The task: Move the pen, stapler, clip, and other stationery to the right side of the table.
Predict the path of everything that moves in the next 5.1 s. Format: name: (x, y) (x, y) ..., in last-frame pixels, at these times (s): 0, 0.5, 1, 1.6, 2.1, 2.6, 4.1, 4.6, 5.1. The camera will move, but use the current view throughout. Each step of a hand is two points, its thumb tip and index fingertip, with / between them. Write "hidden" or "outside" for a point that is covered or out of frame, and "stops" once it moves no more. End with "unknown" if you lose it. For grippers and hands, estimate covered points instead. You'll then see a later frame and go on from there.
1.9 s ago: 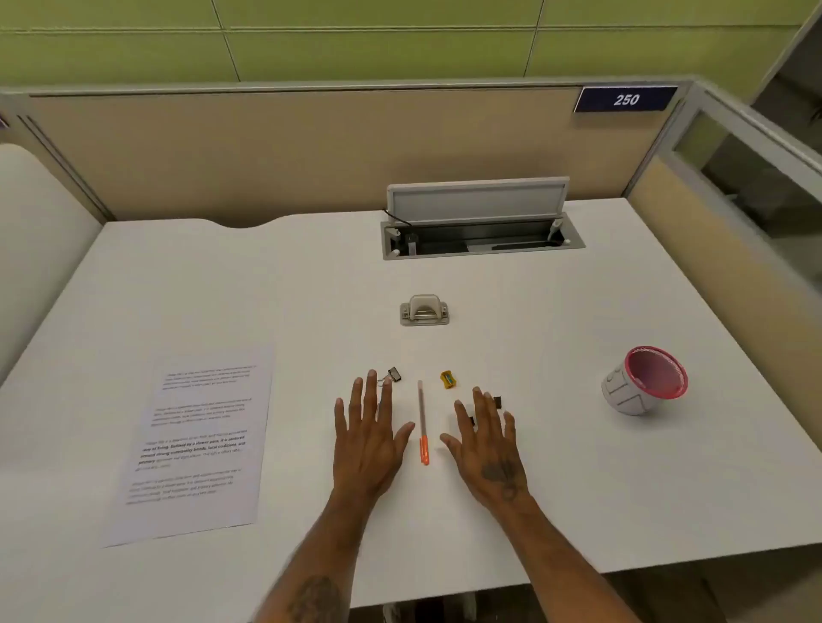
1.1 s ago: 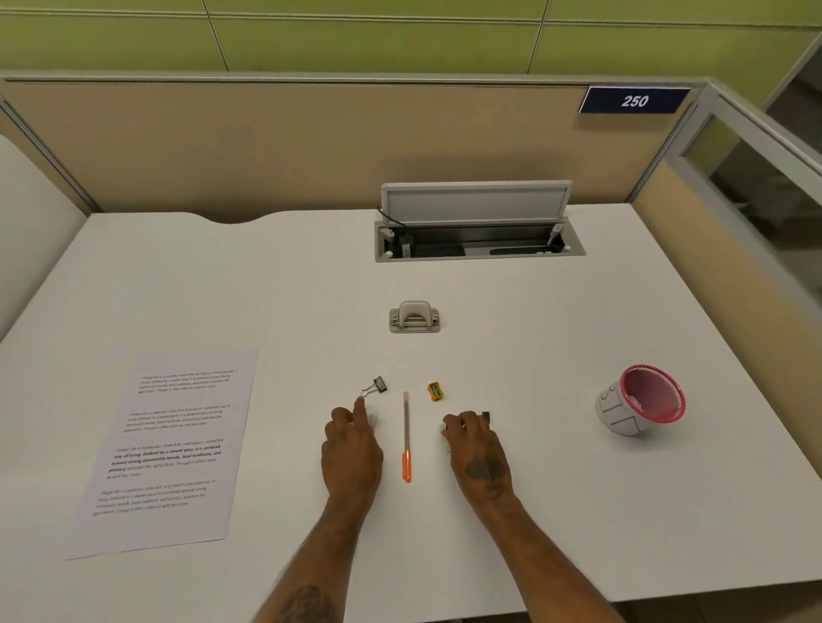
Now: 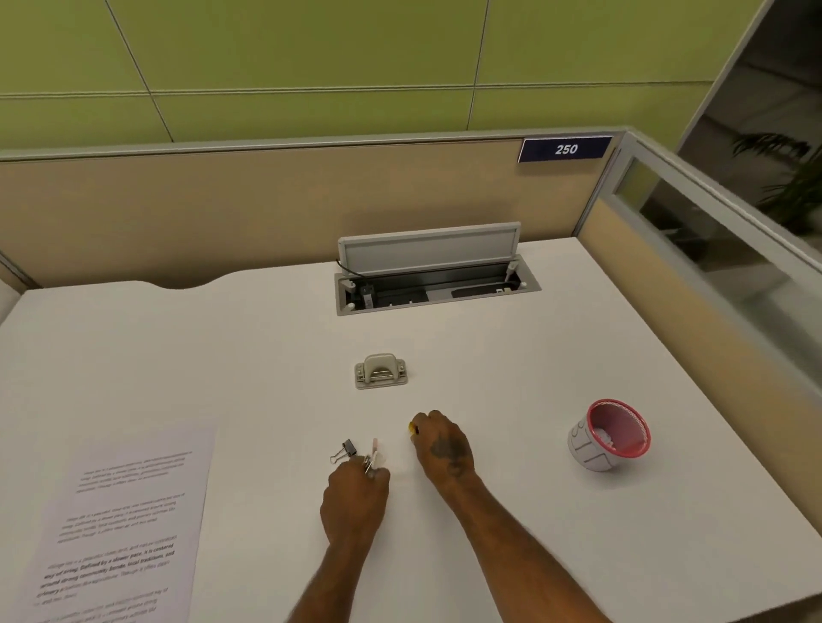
pen with orange cap: (375, 453) (493, 349) (547, 362) (568, 379) stops
small silver stapler: (370, 465) (482, 361) (545, 358) (549, 349) (544, 360) stops
yellow pencil sharpener: (412, 428) (557, 353) (580, 364) stops
black binder clip: (460, 471) (460, 471) (460, 471) (460, 471) (460, 471) (460, 471) (477, 429) hidden hidden
black binder clip: hidden (567, 356) (594, 360) (602, 355) (593, 364) stops
left hand: (376, 476)/(374, 488) (485, 368)/(482, 378) (549, 361)/(543, 368) (550, 352)/(542, 345) (551, 359)/(538, 324) (468, 362)/(446, 322) (367, 492)/(394, 455) (530, 382)/(541, 363) (557, 381)/(568, 361)
right hand: (418, 428)/(418, 425) (558, 358)/(564, 349) (587, 369)/(586, 360) (601, 355)/(596, 354) (595, 333)/(597, 322) (497, 352)/(511, 323) (450, 490)/(473, 480) (597, 361)/(594, 360) (578, 383)/(576, 376)

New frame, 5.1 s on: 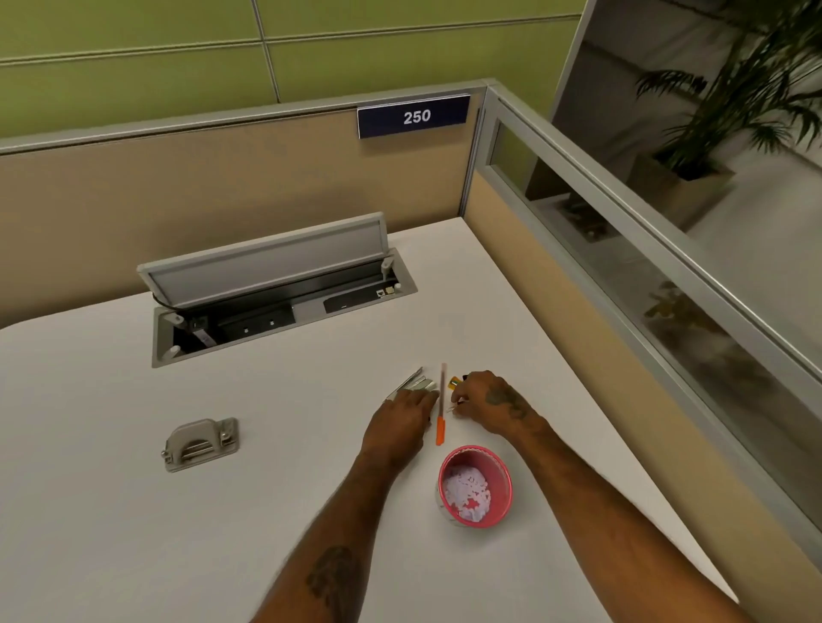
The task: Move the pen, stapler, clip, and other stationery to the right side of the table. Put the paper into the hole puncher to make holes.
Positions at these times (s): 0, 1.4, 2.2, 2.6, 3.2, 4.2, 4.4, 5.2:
left hand: (424, 416)/(437, 387) outside outside outside outside outside outside outside
right hand: (452, 410)/(453, 399) (75, 596)/(127, 494) outside outside outside outside outside outside

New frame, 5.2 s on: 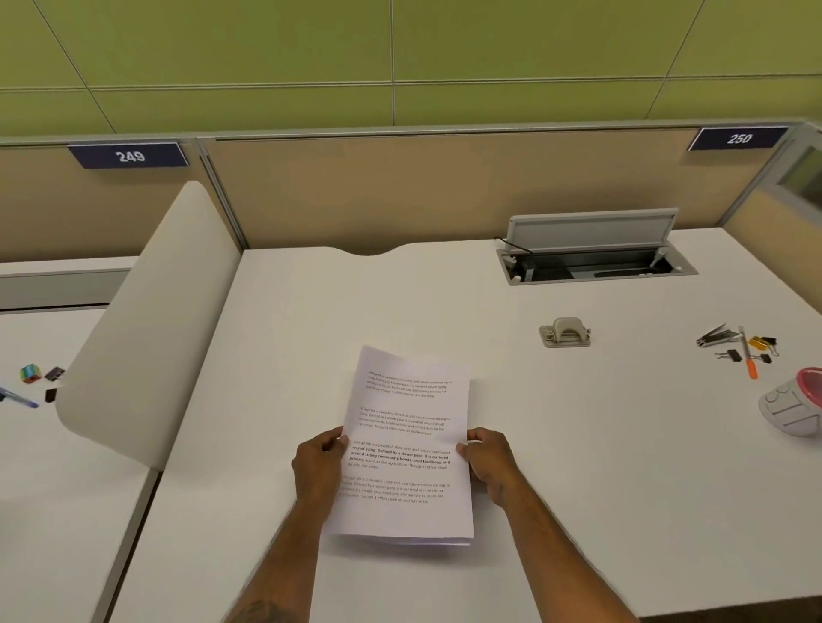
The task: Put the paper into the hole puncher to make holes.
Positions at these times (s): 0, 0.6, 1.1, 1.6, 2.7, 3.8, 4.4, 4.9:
stack of printed paper: (406, 446) (481, 417) (574, 432) (623, 428) (600, 395) (589, 384) (585, 379) (588, 376)
left hand: (342, 441)/(343, 429) (396, 450)/(427, 449) (545, 468)/(523, 449) (576, 454)/(555, 433) (526, 385)/(529, 382) (515, 374)/(502, 370) (510, 370)/(497, 366) (566, 383)/(535, 355)
right hand: (462, 449)/(454, 442) (534, 453)/(526, 442) (620, 464)/(614, 452) (718, 416)/(703, 403) (661, 385)/(654, 396) (649, 371)/(647, 362) stops

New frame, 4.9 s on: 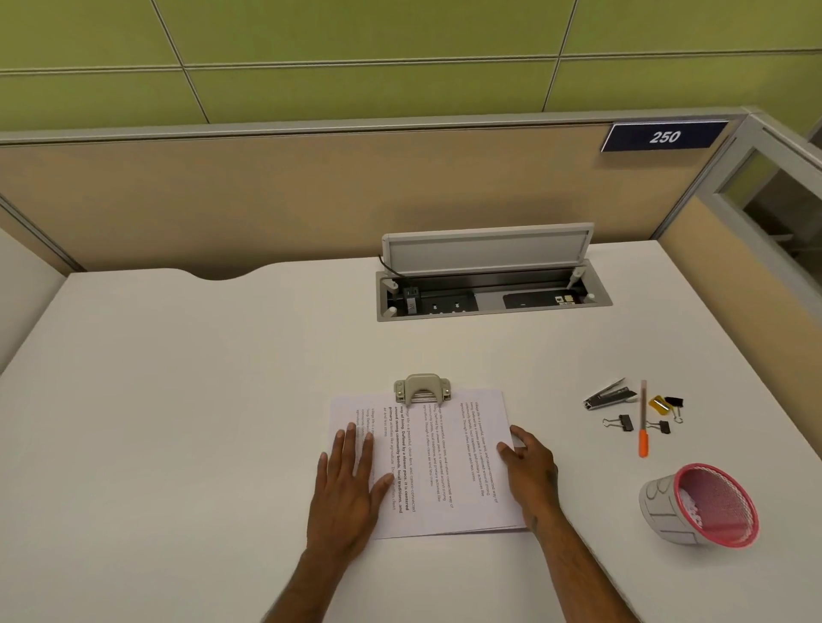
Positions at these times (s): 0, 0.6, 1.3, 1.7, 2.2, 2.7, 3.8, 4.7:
stack of printed paper: (421, 462) (419, 461) (415, 464) (414, 461) (417, 464) (422, 464) (426, 463) (423, 516)
left hand: (386, 477)/(363, 432) (388, 479)/(366, 438) (389, 480)/(367, 438) (390, 476)/(368, 440) (389, 479)/(367, 439) (387, 475)/(349, 438) (385, 491)/(328, 487) (332, 558)/(337, 553)
right hand: (504, 444)/(512, 428) (479, 424)/(502, 400) (382, 409)/(415, 375) (382, 405)/(415, 370) (392, 418)/(421, 381) (484, 471)/(520, 462) (487, 474)/(511, 470) (507, 499)/(506, 497)

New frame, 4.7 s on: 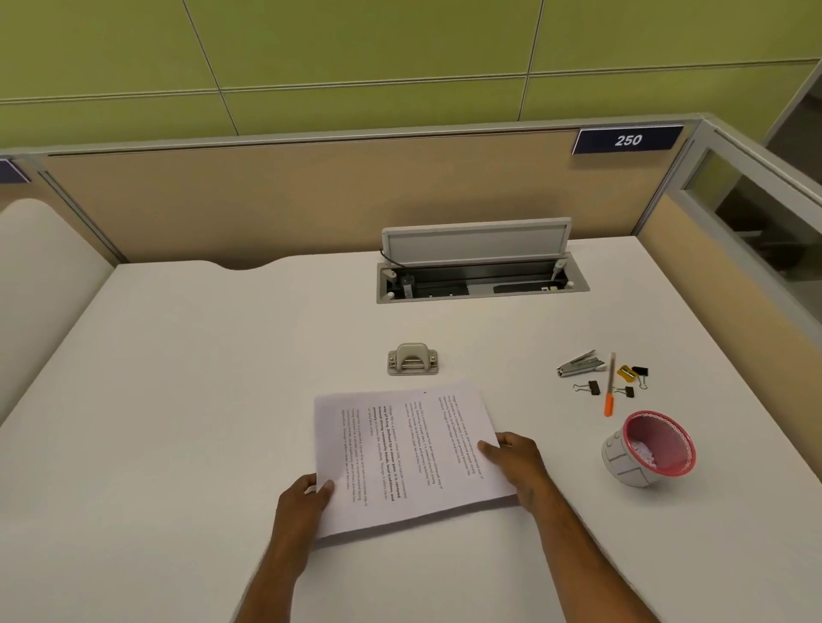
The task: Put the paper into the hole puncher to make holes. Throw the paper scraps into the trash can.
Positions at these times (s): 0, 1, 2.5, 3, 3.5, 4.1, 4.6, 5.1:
stack of printed paper: (407, 456) (392, 467) (393, 457) (403, 456) (405, 445) (404, 435) (407, 439) (409, 409)
left hand: (328, 486)/(333, 483) (283, 483)/(258, 466) (314, 457)/(327, 439) (336, 460)/(338, 436) (337, 462)/(341, 442) (327, 454)/(332, 441) (346, 472)/(348, 452) (336, 429)/(348, 431)
right hand: (481, 444)/(482, 444) (437, 486)/(431, 465) (457, 447)/(448, 433) (461, 455)/(453, 437) (460, 457)/(452, 435) (465, 444)/(455, 425) (461, 457)/(454, 436) (469, 421)/(459, 422)

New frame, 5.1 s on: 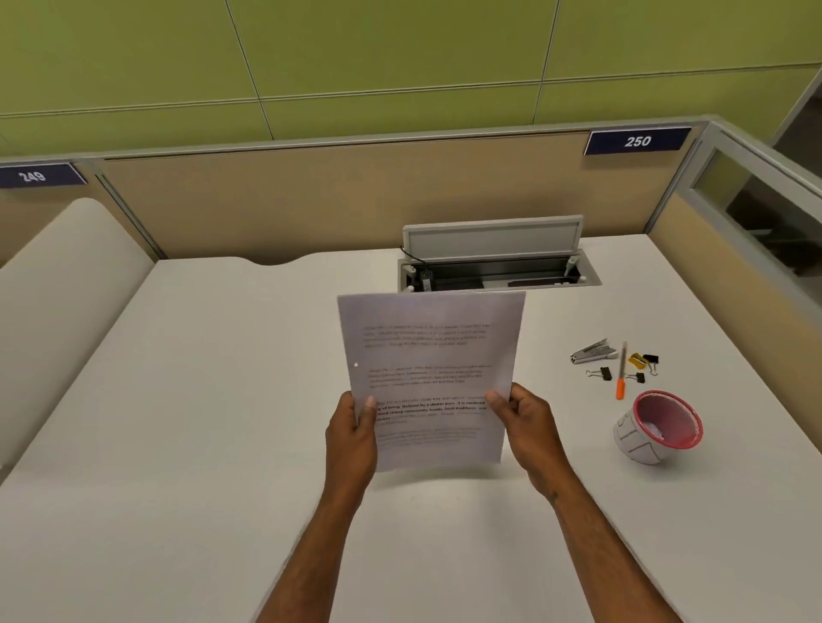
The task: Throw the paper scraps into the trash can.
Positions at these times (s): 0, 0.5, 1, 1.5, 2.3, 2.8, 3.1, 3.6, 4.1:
stack of printed paper: (433, 384) (367, 427) (233, 465) (226, 461) (212, 464) stops
left hand: (370, 396)/(379, 399) (305, 427)/(310, 427) (160, 460)/(163, 446) (160, 455)/(155, 444) (284, 447)/(283, 423) (355, 449)/(347, 417) (356, 448)/(349, 416) (357, 450)/(350, 419) (357, 468)/(349, 435)
right hand: (489, 391)/(480, 393) (411, 418)/(405, 420) (273, 447)/(281, 440) (261, 445)/(257, 458) (376, 467)/(378, 451) (429, 402)/(442, 374) (426, 404)/(445, 370) (432, 492)/(463, 445) (385, 491)/(441, 459)

